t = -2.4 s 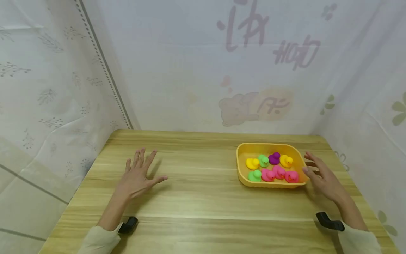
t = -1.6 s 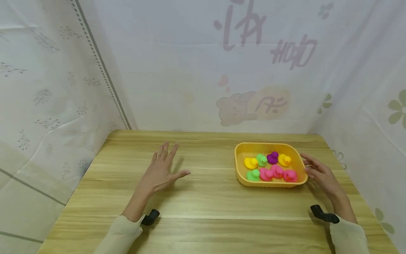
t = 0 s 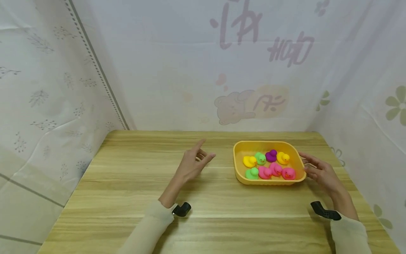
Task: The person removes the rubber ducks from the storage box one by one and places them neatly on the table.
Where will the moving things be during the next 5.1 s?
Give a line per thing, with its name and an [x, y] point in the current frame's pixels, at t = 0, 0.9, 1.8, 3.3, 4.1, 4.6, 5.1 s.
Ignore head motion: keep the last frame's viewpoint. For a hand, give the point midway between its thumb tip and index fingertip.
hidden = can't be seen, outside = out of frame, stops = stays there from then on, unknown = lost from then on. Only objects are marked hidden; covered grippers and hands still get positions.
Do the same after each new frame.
yellow rubber duck: [249, 162] [249, 162] [249, 162] [252, 166] [258, 161] [257, 159] [249, 157]
left hand: [206, 146] [229, 146] [256, 154] [252, 164] [258, 161] [257, 158] [248, 157]

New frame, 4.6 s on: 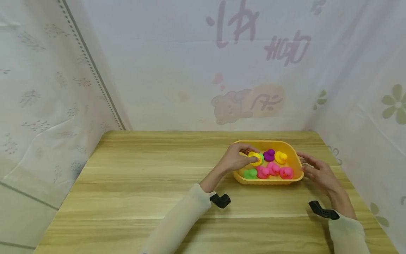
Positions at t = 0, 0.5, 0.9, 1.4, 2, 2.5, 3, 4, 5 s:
yellow rubber duck: [255, 159] [247, 156] [238, 156] [225, 155] [211, 155] [201, 158] [197, 159] stops
left hand: [255, 158] [246, 156] [237, 155] [222, 154] [207, 154] [198, 157] [193, 158] [195, 151] [222, 147]

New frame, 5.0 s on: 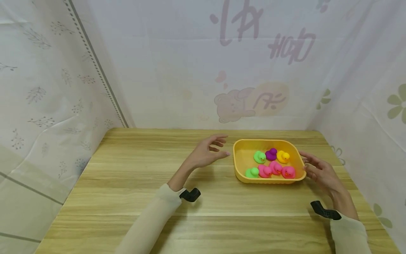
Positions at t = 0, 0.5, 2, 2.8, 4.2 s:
left hand: [225, 145] [239, 149] [256, 171] stops

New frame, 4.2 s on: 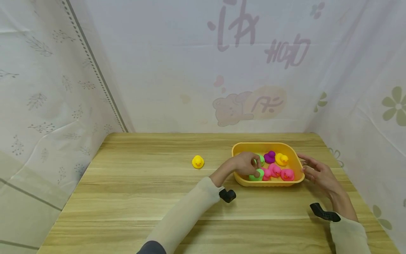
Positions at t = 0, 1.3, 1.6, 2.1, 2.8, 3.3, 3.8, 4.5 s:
green rubber duck: [256, 175] [248, 167] [242, 163] [230, 160] [212, 159] [198, 159] [189, 159] [183, 159]
left hand: [255, 174] [247, 165] [242, 161] [231, 158] [211, 158] [197, 157] [187, 157] [180, 159]

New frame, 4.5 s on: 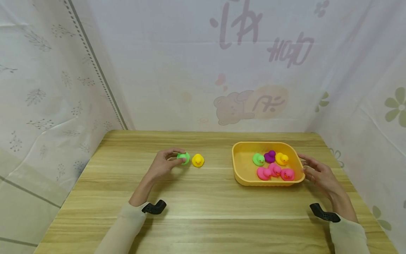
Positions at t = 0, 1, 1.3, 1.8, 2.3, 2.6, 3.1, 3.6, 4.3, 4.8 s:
left hand: [180, 158] [180, 160] [180, 160] [177, 149] [185, 140] [195, 140] [214, 141] [229, 142] [251, 151] [262, 162]

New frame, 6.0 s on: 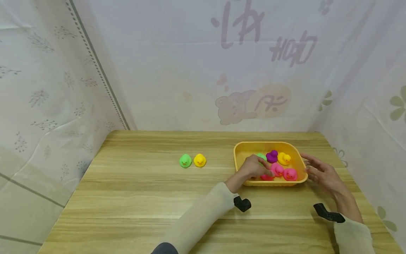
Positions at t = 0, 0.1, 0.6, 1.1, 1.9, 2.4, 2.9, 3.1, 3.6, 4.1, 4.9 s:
pink rubber duck: [267, 175] [267, 175] [266, 174] [268, 169] [261, 162] [248, 157] [233, 153] [226, 152] [209, 151] [193, 152] [176, 155]
left hand: [268, 174] [268, 174] [267, 172] [269, 167] [263, 162] [248, 156] [232, 152] [224, 151] [206, 150] [189, 150] [171, 153]

